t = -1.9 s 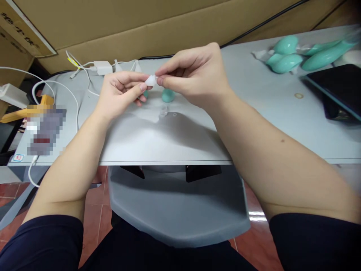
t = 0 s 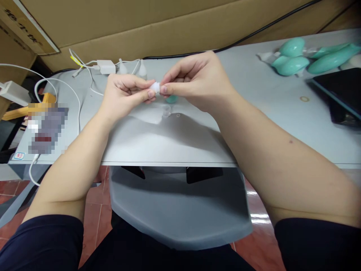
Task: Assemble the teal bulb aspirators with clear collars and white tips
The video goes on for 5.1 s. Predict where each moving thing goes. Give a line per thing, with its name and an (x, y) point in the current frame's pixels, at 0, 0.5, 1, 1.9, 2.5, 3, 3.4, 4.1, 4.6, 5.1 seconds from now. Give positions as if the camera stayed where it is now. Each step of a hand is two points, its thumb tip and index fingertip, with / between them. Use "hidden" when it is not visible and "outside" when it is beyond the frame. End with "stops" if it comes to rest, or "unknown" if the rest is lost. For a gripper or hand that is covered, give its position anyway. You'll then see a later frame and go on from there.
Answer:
white pointed tip: (156, 88) (154, 87) (156, 92) (157, 96) (162, 124) stops
clear collar: (167, 111) (167, 111) (167, 111) (167, 111) (167, 111) (167, 111) (163, 107) (156, 86) stops
left hand: (160, 90)/(149, 86) (155, 89)/(149, 86) (156, 100)/(154, 89) (159, 105)/(157, 94) (157, 128)/(165, 128) (158, 117)/(166, 106) (163, 112)/(162, 105) (160, 88)/(159, 82) (160, 88)/(159, 82) (161, 89)/(159, 85)
right hand: (152, 92)/(158, 89) (153, 86)/(161, 85) (155, 98)/(165, 88) (155, 104)/(165, 94) (182, 119)/(176, 118) (179, 119)/(179, 120) (171, 112)/(169, 112) (151, 94)/(164, 85) (152, 86)/(161, 83) (151, 90)/(163, 83)

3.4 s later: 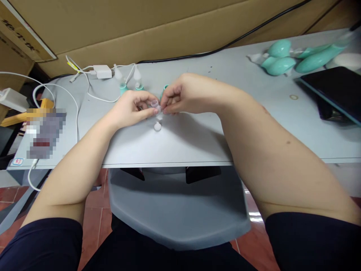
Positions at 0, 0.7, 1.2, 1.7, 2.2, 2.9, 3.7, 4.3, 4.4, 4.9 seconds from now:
clear collar: (157, 109) (149, 89) (148, 89) (148, 90) (148, 91) (148, 91) (168, 66) (152, 78) (147, 83) (153, 79)
teal bulb: (166, 89) (166, 89) (166, 89) (166, 89) (166, 89) (166, 89) (166, 89) (155, 97) (150, 102) (142, 96)
left hand: (159, 114)/(157, 107) (154, 91)/(153, 85) (154, 91)/(154, 85) (154, 92)/(153, 88) (158, 92)/(152, 97) (161, 89)/(152, 93) (157, 90)/(150, 92) (159, 103)/(156, 100) (162, 103)/(152, 106) (150, 93)/(150, 97)
right hand: (166, 114)/(165, 114) (145, 98)/(157, 88) (146, 90)/(154, 87) (145, 94)/(156, 86) (144, 94)/(158, 87) (145, 88)/(151, 90) (161, 75)/(171, 71) (149, 95)/(160, 80) (144, 95)/(159, 81) (152, 76)/(168, 72)

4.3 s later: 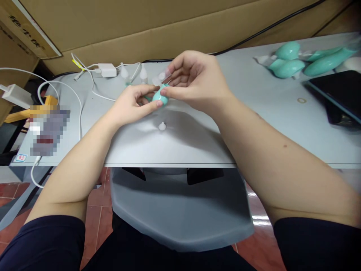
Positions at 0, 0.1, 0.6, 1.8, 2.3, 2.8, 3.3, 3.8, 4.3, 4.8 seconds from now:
white pointed tip: (162, 126) (162, 126) (162, 126) (162, 126) (162, 126) (162, 126) (161, 125) (168, 84) (167, 86) (168, 88)
clear collar: (160, 78) (156, 82) (161, 78) (159, 97) (160, 95) (157, 95) (158, 95) (156, 90) stops
teal bulb: (161, 96) (155, 102) (148, 95) (145, 100) (146, 99) (143, 99) (142, 97) (139, 94) (141, 96) (142, 96)
left hand: (165, 103)/(161, 99) (168, 103)/(157, 106) (155, 92)/(156, 96) (154, 103)/(152, 102) (164, 102)/(156, 101) (161, 99)/(154, 98) (161, 100)/(153, 99) (162, 96)/(150, 97) (160, 99)/(155, 94) (159, 99)/(156, 93)
right hand: (155, 94)/(167, 79) (151, 95)/(166, 81) (159, 75)/(176, 71) (155, 104)/(165, 93) (154, 103)/(165, 89) (152, 103)/(162, 89) (164, 129)/(163, 127) (158, 94)/(165, 81) (157, 96)/(165, 82) (158, 95)/(169, 88)

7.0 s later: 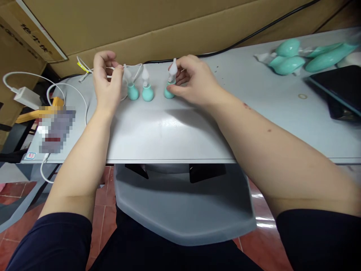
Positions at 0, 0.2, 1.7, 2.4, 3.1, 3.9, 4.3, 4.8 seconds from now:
teal bulb: (133, 92) (133, 92) (133, 90) (150, 106) (120, 76) (130, 91) stops
white pointed tip: (127, 73) (127, 73) (152, 79) (174, 92) (174, 85) (167, 92) (163, 91) (156, 93)
clear collar: (130, 82) (130, 82) (142, 84) (161, 101) (162, 97) (160, 106) (152, 100) (147, 99)
left hand: (121, 71)/(120, 59) (136, 83)/(131, 70) (151, 93)/(140, 88) (166, 114)/(165, 116) (137, 75)/(131, 72) (138, 84)/(129, 74) (157, 103)/(152, 95) (155, 103)/(148, 103)
right hand: (166, 93)/(169, 77) (169, 84)/(176, 57) (154, 92)/(156, 68) (151, 104)/(157, 101) (154, 83)/(163, 90) (148, 99)/(161, 96) (147, 97)/(157, 91) (144, 96)/(152, 94)

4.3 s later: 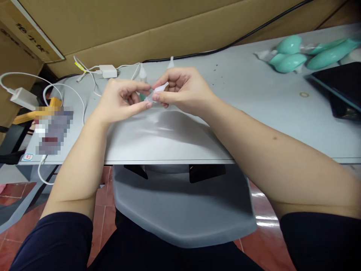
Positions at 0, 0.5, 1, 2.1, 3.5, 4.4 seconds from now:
white pointed tip: (160, 90) (153, 93) (147, 104) (140, 121) stops
clear collar: (149, 99) (144, 98) (128, 79) (145, 94) (148, 97) (143, 96)
left hand: (154, 103)/(149, 95) (152, 103)/(145, 103) (139, 86)/(130, 81) (153, 99)/(142, 97) (155, 103)/(144, 100) (152, 102)/(139, 100)
right hand: (144, 97)/(154, 90) (141, 96)/(149, 93) (142, 106)/(144, 107) (144, 91)/(147, 94) (147, 93)/(153, 97) (139, 93)/(148, 97)

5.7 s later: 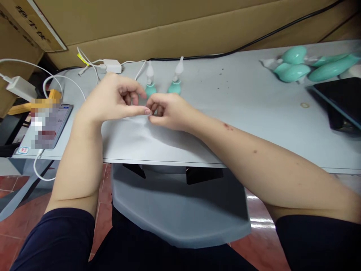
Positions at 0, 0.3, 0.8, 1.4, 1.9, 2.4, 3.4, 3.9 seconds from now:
white pointed tip: (149, 114) (154, 96) (156, 88) (155, 87) (156, 86) (156, 91) (143, 115) (140, 118)
left hand: (149, 112)/(145, 105) (159, 97)/(148, 95) (161, 95)/(157, 91) (161, 93)/(159, 91) (157, 91)/(158, 85) (155, 93)/(159, 93) (131, 117)/(130, 116) (135, 118)/(129, 115)
right hand: (151, 118)/(148, 114) (145, 99)/(152, 95) (149, 88)/(158, 90) (147, 88)/(157, 85) (149, 86)/(160, 86) (150, 89)/(161, 87) (151, 117)/(141, 117) (147, 114)/(138, 119)

